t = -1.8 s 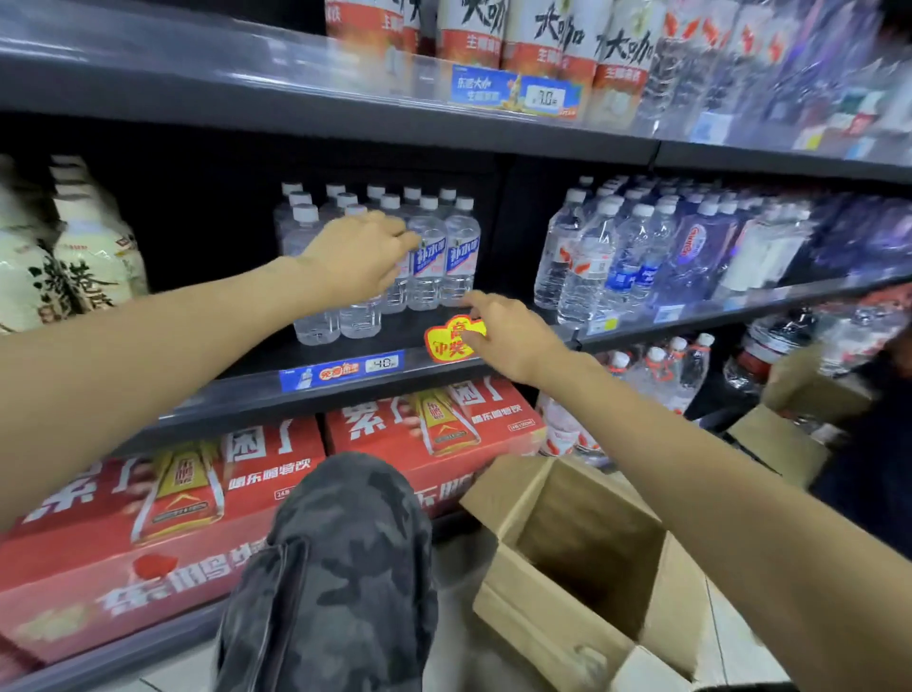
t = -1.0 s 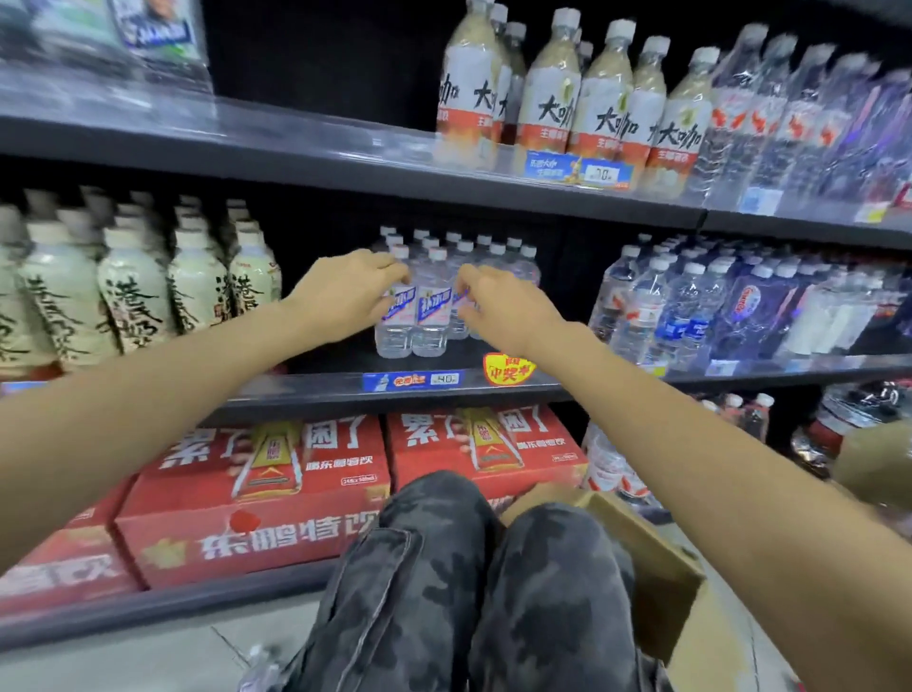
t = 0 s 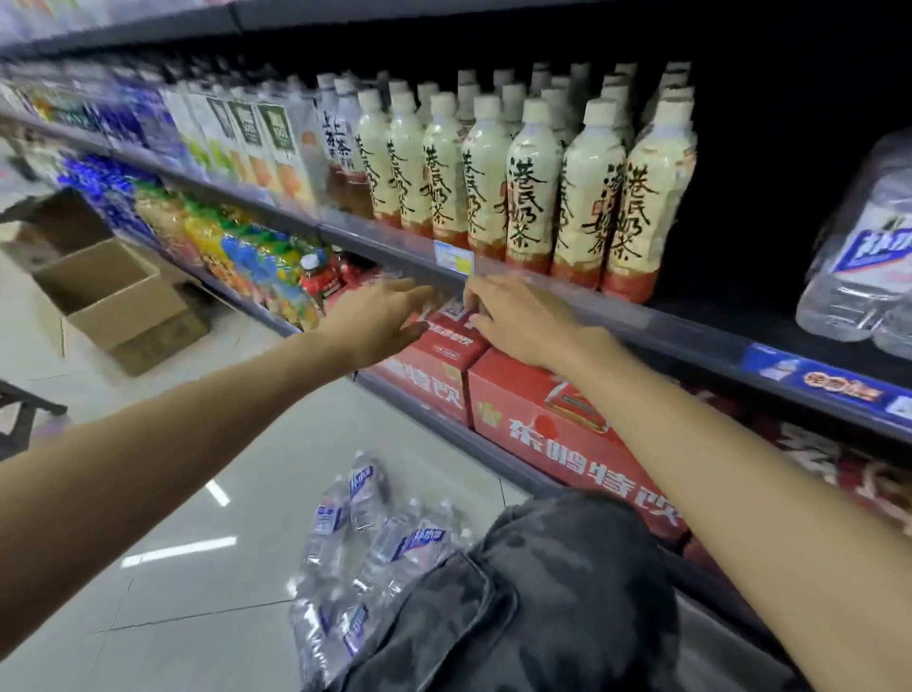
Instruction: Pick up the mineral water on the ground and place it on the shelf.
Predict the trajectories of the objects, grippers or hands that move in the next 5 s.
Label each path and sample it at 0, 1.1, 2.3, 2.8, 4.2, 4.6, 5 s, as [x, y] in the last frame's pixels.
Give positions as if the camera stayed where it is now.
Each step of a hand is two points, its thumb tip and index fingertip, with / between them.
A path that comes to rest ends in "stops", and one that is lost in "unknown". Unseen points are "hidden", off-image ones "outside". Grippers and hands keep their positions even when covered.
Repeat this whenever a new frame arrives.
clear water bottle with blue label: [425, 545] [425, 545] [421, 554] [427, 512] [814, 348] outside outside
clear water bottle with blue label: hidden [488, 574] [483, 575] [486, 534] outside hidden outside
left hand: [429, 321]/[436, 294] [434, 529]/[439, 502] [452, 541]/[443, 506] [452, 506]/[446, 466] outside/[875, 223] outside outside
right hand: [474, 308]/[468, 305] [501, 528]/[506, 516] [475, 562]/[500, 529] [472, 531]/[489, 477] outside unknown

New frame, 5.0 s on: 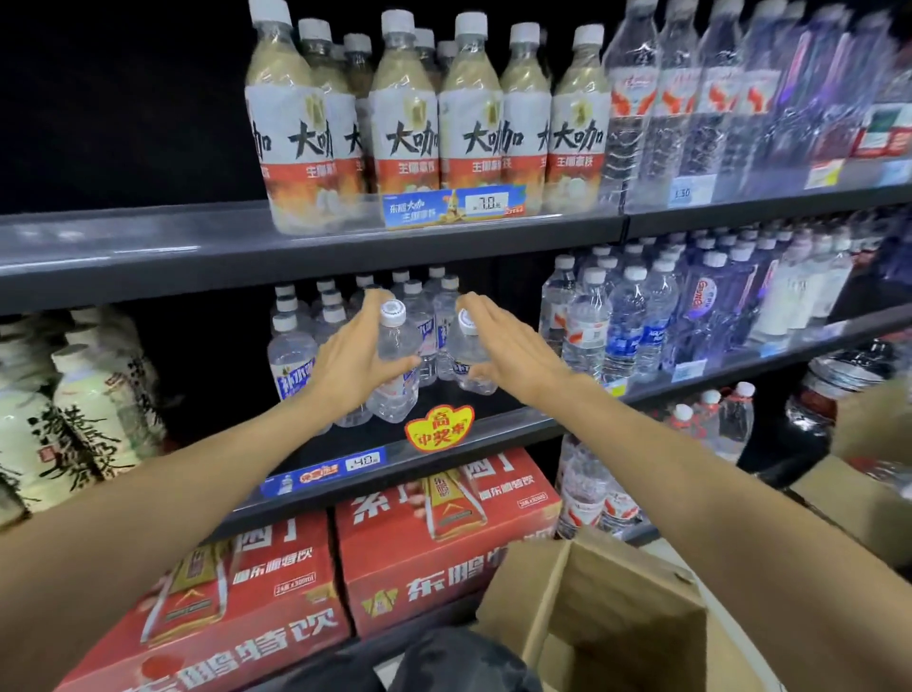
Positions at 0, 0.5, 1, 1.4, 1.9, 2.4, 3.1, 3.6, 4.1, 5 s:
clear water bottle with blue label: [473, 352] [465, 366] [450, 362] [438, 358] [426, 356] stops
left hand: [424, 356]/[392, 308] [435, 358]/[398, 312] [409, 357]/[403, 305] [403, 343]/[395, 300] [395, 337]/[389, 287] [378, 342]/[386, 293] [172, 482]/[173, 457] outside outside outside
right hand: [476, 368]/[463, 317] [470, 371]/[461, 324] [463, 351]/[437, 297] [455, 348]/[430, 294] [450, 348]/[418, 294] [437, 357]/[420, 309] [224, 473]/[236, 459] outside outside outside

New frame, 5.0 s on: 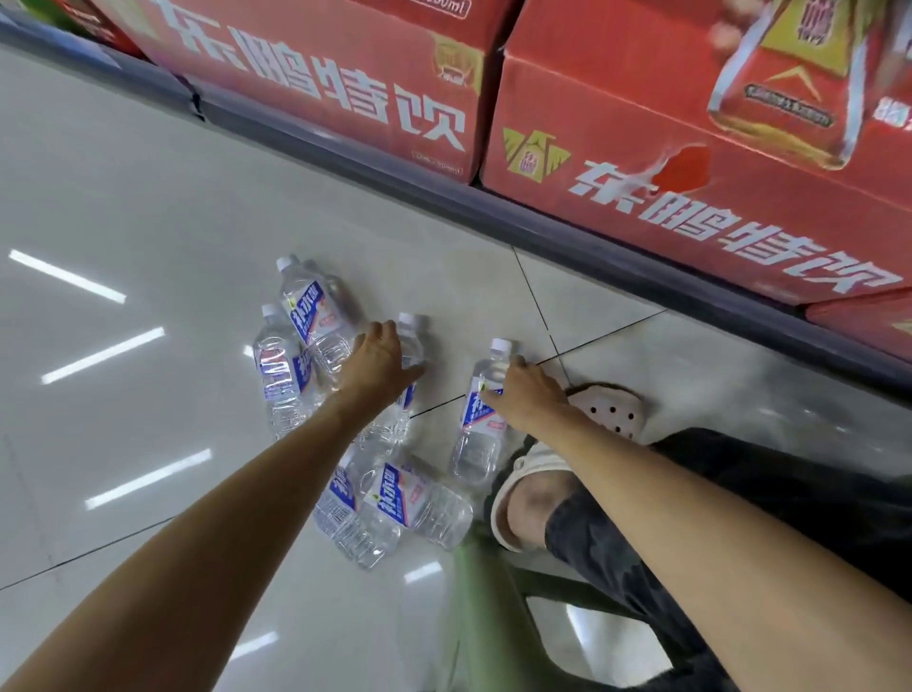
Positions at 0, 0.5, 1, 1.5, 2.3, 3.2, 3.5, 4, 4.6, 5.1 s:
clear water bottle with blue label: [396, 385] [408, 387] [439, 376] [644, 349] hidden hidden hidden hidden hidden hidden
clear water bottle with blue label: [483, 414] [488, 415] [533, 399] [866, 426] hidden hidden hidden hidden hidden hidden
left hand: [426, 367]/[393, 330] [444, 368]/[420, 329] [475, 359]/[457, 304] [665, 324]/[669, 180] unknown
right hand: [482, 389]/[515, 368] [472, 387]/[512, 358] [502, 376]/[548, 319] [739, 356]/[868, 228] unknown

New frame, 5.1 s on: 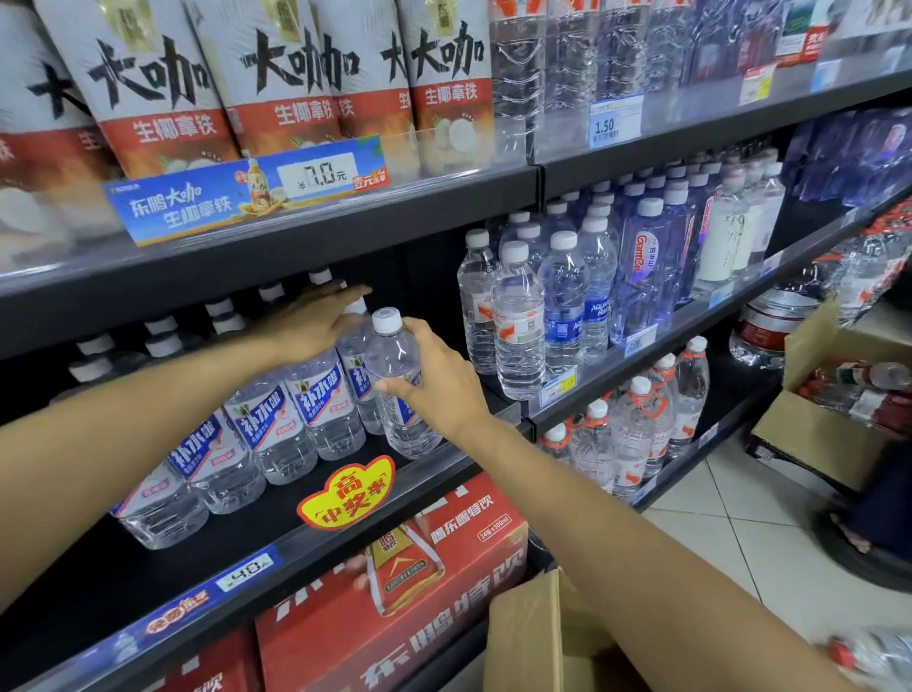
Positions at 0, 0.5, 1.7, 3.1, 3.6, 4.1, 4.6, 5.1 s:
clear water bottle with blue label: [361, 365] [352, 354] [358, 335] stops
left hand: [367, 315]/[367, 283] [343, 323]/[351, 282] outside outside outside outside outside outside
right hand: [374, 380]/[401, 318] [359, 392]/[392, 326] outside outside outside outside outside outside

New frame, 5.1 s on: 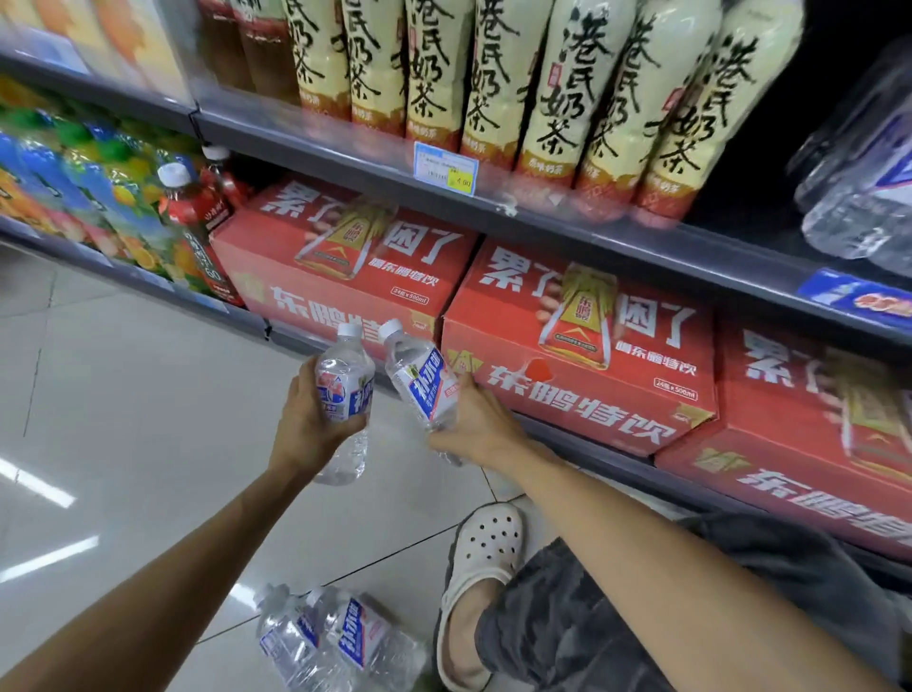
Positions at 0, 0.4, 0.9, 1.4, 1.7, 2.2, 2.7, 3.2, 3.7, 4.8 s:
clear water bottle with blue label: [343, 402] [400, 331] [693, 241] outside outside outside outside outside outside outside
clear water bottle with blue label: [425, 385] [534, 323] outside outside outside outside outside outside outside outside
left hand: [370, 420]/[331, 363] [433, 363]/[388, 273] [704, 302]/[724, 134] outside outside outside outside outside outside outside
right hand: [431, 441]/[453, 391] [518, 398]/[559, 340] [866, 367]/outside outside outside outside outside outside outside outside

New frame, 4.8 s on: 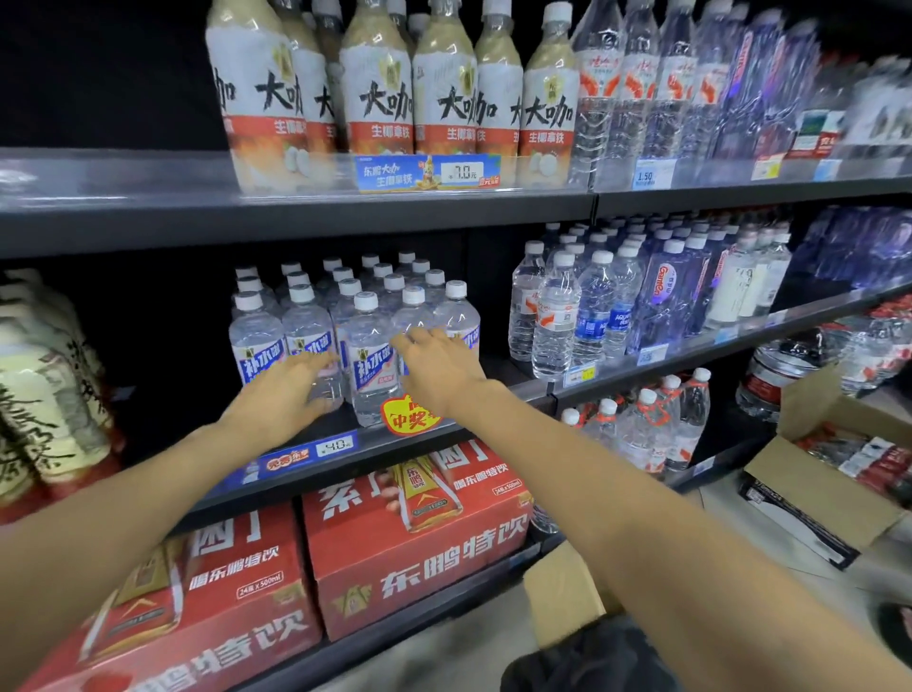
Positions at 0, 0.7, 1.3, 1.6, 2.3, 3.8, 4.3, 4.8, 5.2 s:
clear water bottle with blue label: hidden hidden outside outside outside outside outside outside [92, 485]
clear water bottle with blue label: hidden hidden outside outside outside outside outside [132, 587] [268, 423]
left hand: [332, 402]/[335, 349] outside outside outside outside outside outside [37, 649]/outside [178, 461]/[126, 368]
right hand: [408, 371]/[401, 339] outside/[21, 558] outside outside outside outside outside [86, 605]/[128, 514] [232, 429]/[272, 349]

